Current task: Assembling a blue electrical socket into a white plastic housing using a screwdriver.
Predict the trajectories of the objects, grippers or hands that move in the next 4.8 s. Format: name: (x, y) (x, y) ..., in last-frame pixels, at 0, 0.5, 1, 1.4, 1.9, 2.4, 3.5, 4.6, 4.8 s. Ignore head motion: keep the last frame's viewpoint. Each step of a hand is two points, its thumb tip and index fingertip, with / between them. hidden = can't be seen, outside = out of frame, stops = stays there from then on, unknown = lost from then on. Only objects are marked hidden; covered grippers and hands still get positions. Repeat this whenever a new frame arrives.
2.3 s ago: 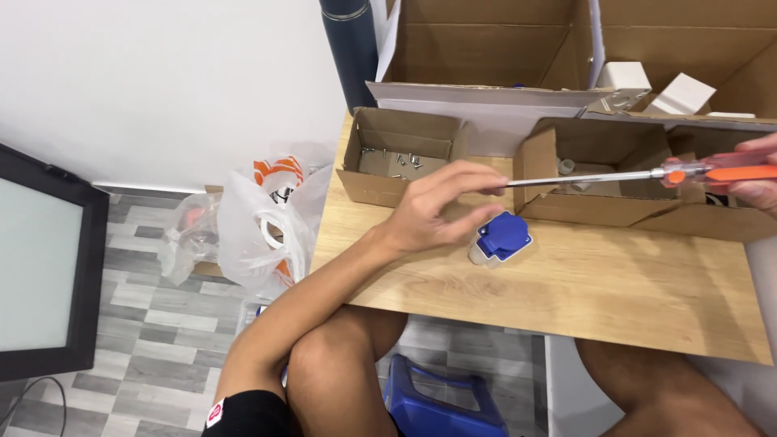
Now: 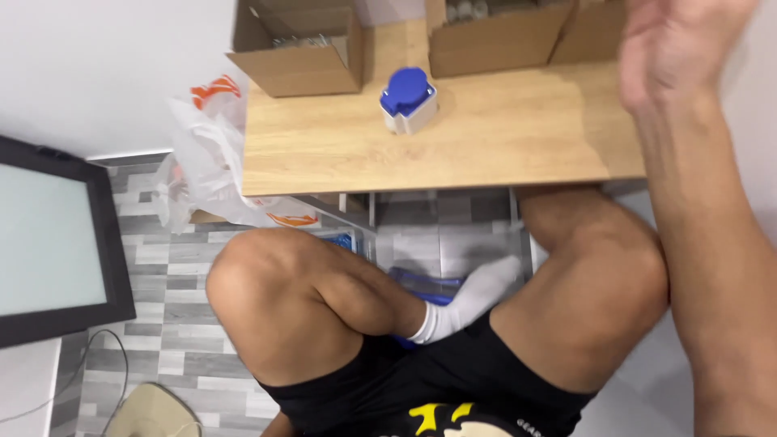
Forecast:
orange-handled screwdriver: hidden outside (634, 41) (618, 113) (604, 117) (653, 103) (637, 103) (669, 86) (655, 81)
left hand: (210, 325)/(217, 321) (207, 307)/(206, 294) (467, 284)/(459, 269) (408, 275)/(408, 273) (279, 151)/(251, 143) (269, 148)/(240, 139) (437, 311)/(416, 319) (419, 315)/(412, 312) (390, 253)/(390, 253)

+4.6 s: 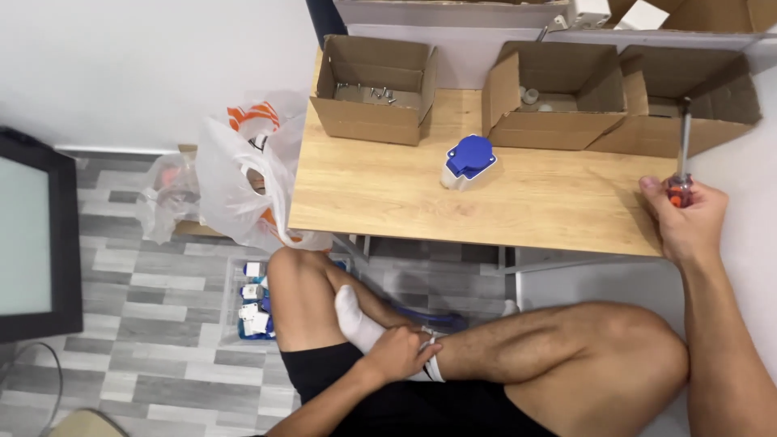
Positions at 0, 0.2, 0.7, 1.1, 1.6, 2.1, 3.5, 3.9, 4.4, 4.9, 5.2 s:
orange-handled screwdriver: (682, 170) (671, 165) (651, 162) (675, 152) (607, 131) (585, 130) (545, 134) (551, 146) (558, 147) (544, 150) (554, 142)
blue socket with white housing: (467, 161) (467, 161) (470, 167) (470, 182) (470, 180) (469, 182) (473, 185) (472, 193) stops
left hand: (441, 346)/(430, 343) (445, 286)/(445, 286) (486, 186)/(479, 143) (489, 201)/(485, 163) (489, 199)/(491, 161) (489, 198)/(491, 163) (487, 205)/(492, 167) (492, 214)/(495, 175) stops
right hand: (645, 178)/(668, 208) (645, 182)/(665, 202) (667, 194)/(665, 172) (728, 156)/outside (622, 116)/(717, 38) (598, 108)/(663, 44) (559, 120)/(579, 70) (555, 137)/(578, 121) (549, 117)/(625, 118) (599, 136)/(576, 154) (528, 118)/(587, 99)

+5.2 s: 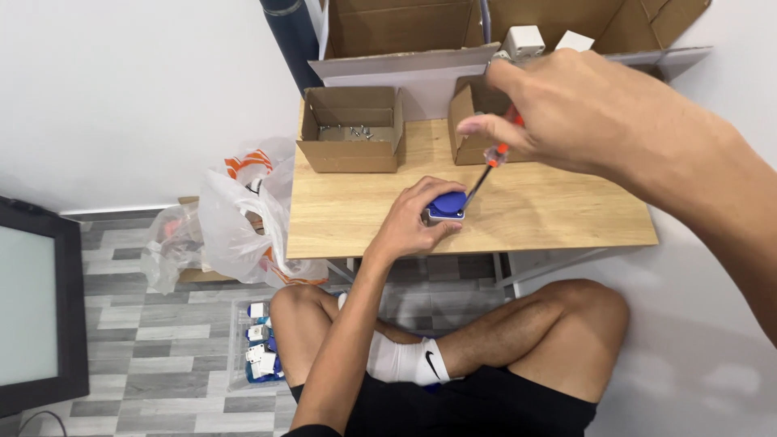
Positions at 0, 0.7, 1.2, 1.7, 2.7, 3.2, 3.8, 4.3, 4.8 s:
orange-handled screwdriver: (497, 153) (494, 157) (489, 162) (494, 165) (489, 173) stops
right hand: (472, 136)/(517, 117) (477, 155)/(507, 128) (535, 144)/(504, 167) (487, 156)/(511, 139) (509, 166)/(498, 180) (492, 170)/(500, 151) (484, 163)/(522, 146) (500, 176)/(496, 153) (517, 165)/(503, 171)

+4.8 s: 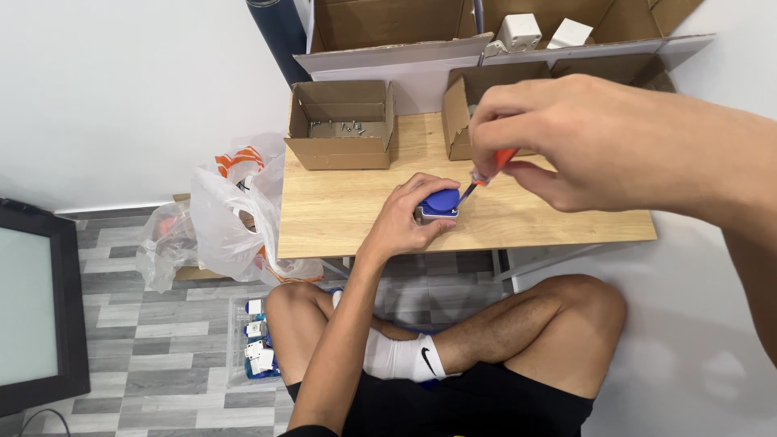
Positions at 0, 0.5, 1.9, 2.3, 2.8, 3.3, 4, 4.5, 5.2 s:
orange-handled screwdriver: (484, 174) (490, 167) (549, 172) (521, 183) (535, 213) (555, 264) (510, 294) (502, 300) (511, 302)
blue socket with white housing: (439, 204) (439, 205) (436, 203) (436, 203) (436, 203) (436, 203) (423, 212) (429, 220) (429, 220)
left hand: (456, 223)/(457, 187) (457, 224)/(457, 188) (418, 190)/(420, 164) (399, 175)/(403, 157) (361, 142)/(368, 144) (400, 172)/(395, 148) (432, 224)/(421, 200) (448, 238)/(438, 201) (447, 240)/(441, 202)
right hand: (510, 165)/(496, 172) (487, 156)/(525, 137) (595, 182)/(616, 170) (564, 199)/(581, 188) (567, 241)/(585, 232) (572, 298)/(564, 279) (518, 323)/(514, 299) (521, 330)/(518, 302) (535, 331)/(523, 304)

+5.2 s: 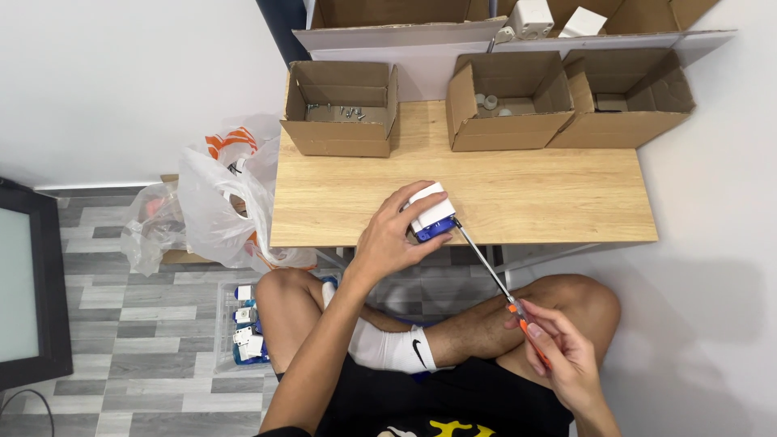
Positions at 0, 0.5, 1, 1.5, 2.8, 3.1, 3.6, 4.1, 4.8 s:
orange-handled screwdriver: (510, 300) (515, 301) (518, 303) (514, 303) (514, 294) (518, 293) (518, 289) stops
right hand: (533, 330)/(522, 303) (541, 325)/(524, 302) (545, 327)/(527, 303) (543, 325)/(519, 311) (532, 325)/(534, 307) (532, 325)/(541, 302) (533, 318)/(543, 304) (539, 319)/(539, 300) (535, 311)/(543, 293)

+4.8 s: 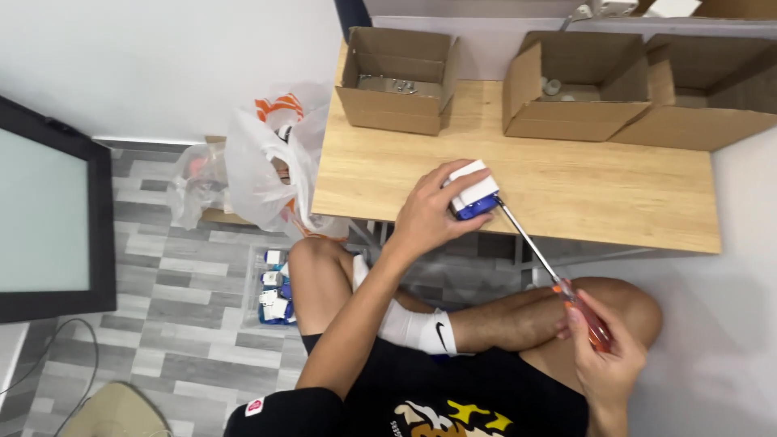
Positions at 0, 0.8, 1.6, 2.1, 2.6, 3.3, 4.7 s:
right hand: (573, 309)/(584, 292) (582, 310)/(595, 297) (576, 310)/(591, 301) (587, 308)/(596, 292) (597, 305)/(581, 293) (593, 308)/(577, 298) (600, 307)/(582, 298)

